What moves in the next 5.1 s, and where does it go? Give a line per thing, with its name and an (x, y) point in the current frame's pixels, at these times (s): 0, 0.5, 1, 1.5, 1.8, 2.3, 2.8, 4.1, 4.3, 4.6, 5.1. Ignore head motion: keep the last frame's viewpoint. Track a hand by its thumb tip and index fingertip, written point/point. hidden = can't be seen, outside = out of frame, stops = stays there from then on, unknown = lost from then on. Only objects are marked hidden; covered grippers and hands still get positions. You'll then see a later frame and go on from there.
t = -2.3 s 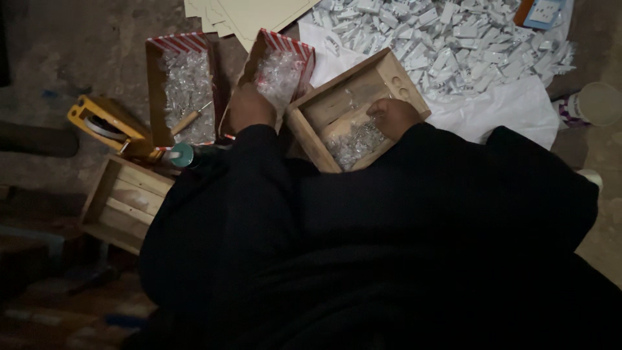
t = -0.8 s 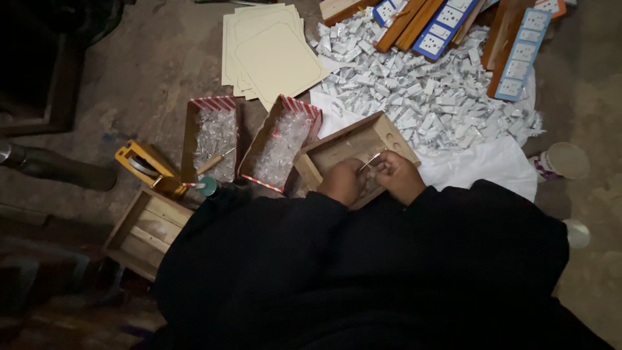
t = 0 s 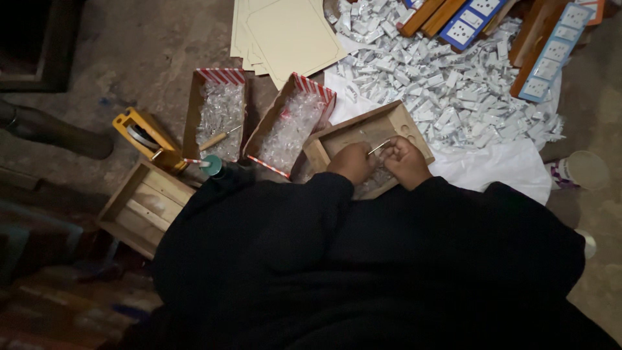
right hand: (385, 160)/(383, 148) (382, 159)/(379, 154) (381, 161)/(379, 161) (392, 145)/(390, 149) (390, 143)/(389, 147) (390, 141)/(387, 147) (374, 158)/(376, 158) (374, 161)/(373, 160) (374, 164)/(374, 162) (377, 163)/(377, 161) (385, 153)/(383, 151)

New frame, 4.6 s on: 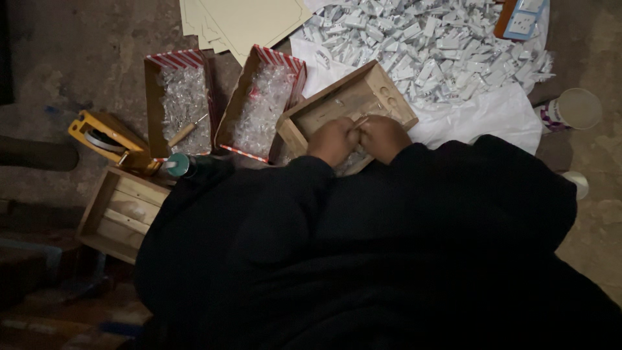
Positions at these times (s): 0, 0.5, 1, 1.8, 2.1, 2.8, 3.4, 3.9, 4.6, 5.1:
thin metal hand tool: (357, 124) (351, 123) (347, 120) (347, 124) (347, 119) (347, 117) (340, 115) (334, 114) (341, 119) (346, 121)
left hand: (355, 132)/(353, 137) (350, 131)/(348, 132) (350, 130)/(346, 130) (352, 133)/(346, 135) (348, 131)/(345, 134) (347, 126)/(341, 126) (268, 107)/(263, 103) (340, 125)/(332, 118) (345, 130)/(343, 130) (352, 132)/(345, 129)
right hand: (360, 134)/(361, 132) (369, 122)/(366, 119) (361, 125)/(358, 124) (355, 128)/(353, 126) (354, 132)/(350, 124) (361, 135)/(360, 133) (357, 145)/(358, 143) (357, 136)/(358, 138) (355, 125)/(354, 123) (356, 132)/(354, 131)

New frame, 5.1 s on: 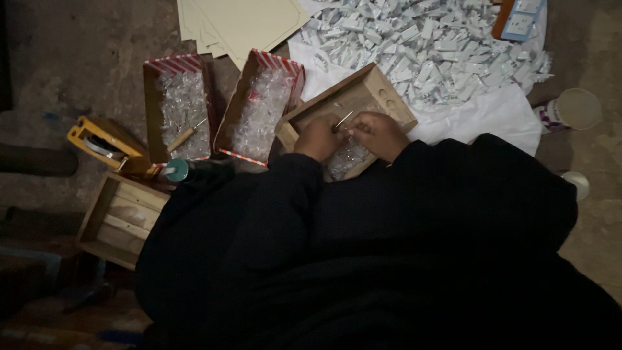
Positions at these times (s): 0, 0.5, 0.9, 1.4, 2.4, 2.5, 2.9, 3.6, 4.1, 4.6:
thin metal hand tool: (342, 122) (335, 114) (336, 121) (348, 117) (352, 125) (351, 127) (354, 115) (349, 120) (337, 114) (344, 113)
small clear plastic piece: (347, 129) (346, 118) (348, 119) (357, 119) (355, 120) (354, 120) (353, 120) (351, 127) stops
left hand: (348, 132)/(341, 130) (342, 120)/(342, 119) (345, 123)/(341, 122) (346, 127)/(344, 119) (346, 134)/(345, 129) (345, 135)/(345, 130) (349, 125)/(342, 121) (349, 128)/(343, 125) (342, 123)/(343, 125) (343, 128)/(337, 127)
right hand: (352, 132)/(350, 131) (353, 120)/(351, 122) (353, 124)/(349, 122) (363, 113)/(359, 116) (359, 117)/(359, 116) (356, 121)/(355, 120) (354, 116)/(354, 120) (353, 134)/(350, 131) (354, 129)/(351, 129) (352, 130)/(354, 134)

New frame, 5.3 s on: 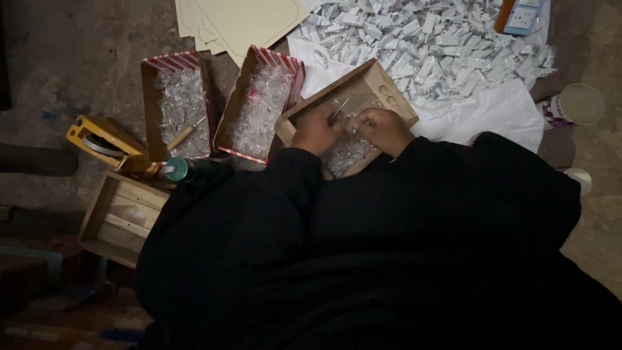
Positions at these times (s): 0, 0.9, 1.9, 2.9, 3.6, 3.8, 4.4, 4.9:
thin metal hand tool: (339, 110) hidden (321, 104) (323, 108) (321, 110) (319, 111) (322, 110) (325, 109)
left hand: (343, 125)/(340, 118) (272, 107)/(264, 103) (325, 111)/(317, 107) (322, 124)/(322, 123) (319, 123)/(319, 128) (320, 122)/(324, 124) (325, 122)/(326, 125) (324, 120)/(321, 114)
right hand: (359, 128)/(358, 129) (353, 139)/(351, 132) (352, 141)/(353, 136) (333, 118)/(338, 115) (341, 120)/(338, 107) (342, 120)/(340, 111) (336, 120)/(336, 123) (333, 124)/(336, 126)

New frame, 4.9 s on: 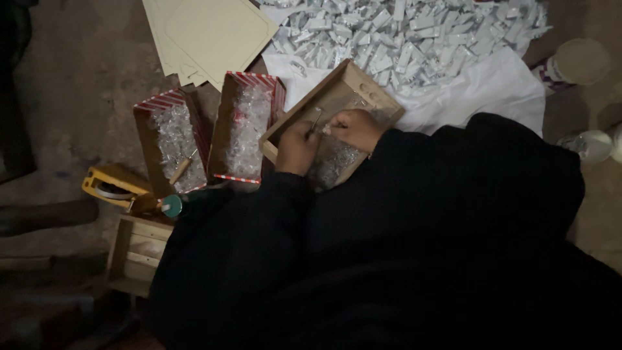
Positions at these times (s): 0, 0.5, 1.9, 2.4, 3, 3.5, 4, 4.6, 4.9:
thin metal hand tool: (316, 120) hidden hidden (327, 108) hidden hidden hidden (321, 94) (319, 101)
small clear plastic piece: (326, 128) (325, 132) hidden hidden hidden hidden hidden (329, 100) (328, 106)
left hand: (317, 131)/(313, 126) (320, 131)/(319, 131) (323, 129)/(324, 124) (325, 117)/(318, 113) (320, 116)/(317, 114) (330, 118)/(329, 114) (325, 115)/(328, 116) (327, 108)/(329, 113) (329, 110)/(328, 113)
right hand: (328, 132)/(332, 133) (331, 135)/(332, 136) (334, 116)/(332, 114) (327, 104)/(331, 106) (330, 117)/(332, 112) (337, 126)/(338, 119) (337, 121)/(340, 115) (335, 106)/(338, 106) (336, 109)/(337, 106)

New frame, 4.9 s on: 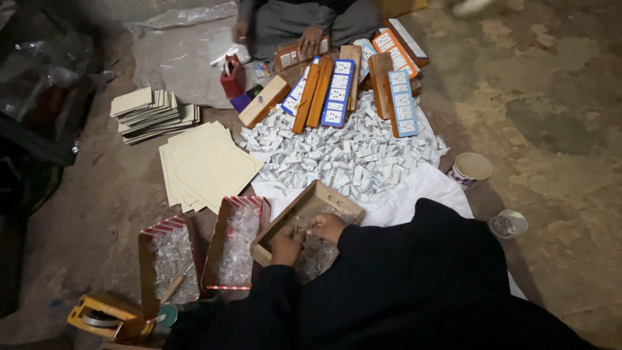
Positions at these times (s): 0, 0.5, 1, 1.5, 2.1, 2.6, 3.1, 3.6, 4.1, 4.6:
thin metal hand tool: (294, 227) (302, 232) (305, 231) (307, 230) (309, 228) (310, 229) (310, 230) hidden hidden hidden
small clear plastic piece: (301, 230) (306, 231) (310, 231) (314, 232) (315, 234) (315, 236) (316, 238) hidden hidden hidden
left hand: (302, 233)/(302, 236) (301, 238)/(298, 239) (300, 235)/(297, 233) (307, 238)/(304, 236) (310, 234)/(305, 234) (308, 235)/(306, 233) (314, 237)/(310, 237) (222, 261)/(221, 261) (284, 258)/(279, 253) (310, 286)/(309, 286)
right hand: (309, 232)/(309, 230) (311, 237)/(310, 234) (315, 237)/(319, 236) (317, 230)/(318, 230) (316, 233)/(319, 232) (317, 231)/(313, 231) (323, 241)/(325, 241) (323, 238)/(323, 235) (331, 247)/(330, 242) (318, 243)/(311, 237)

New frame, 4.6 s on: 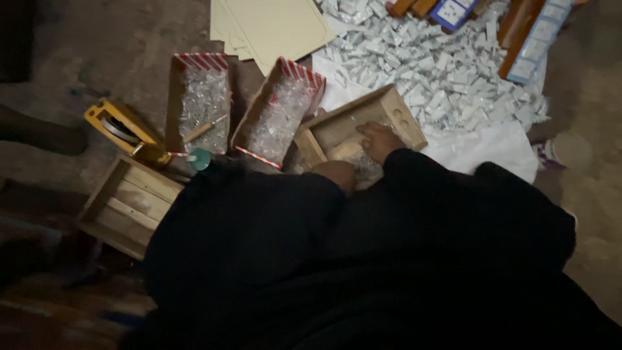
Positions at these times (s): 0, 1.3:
left hand: (349, 183)/(345, 182) (357, 153)/(350, 149)
right hand: (365, 141)/(360, 131) (388, 145)/(386, 132)

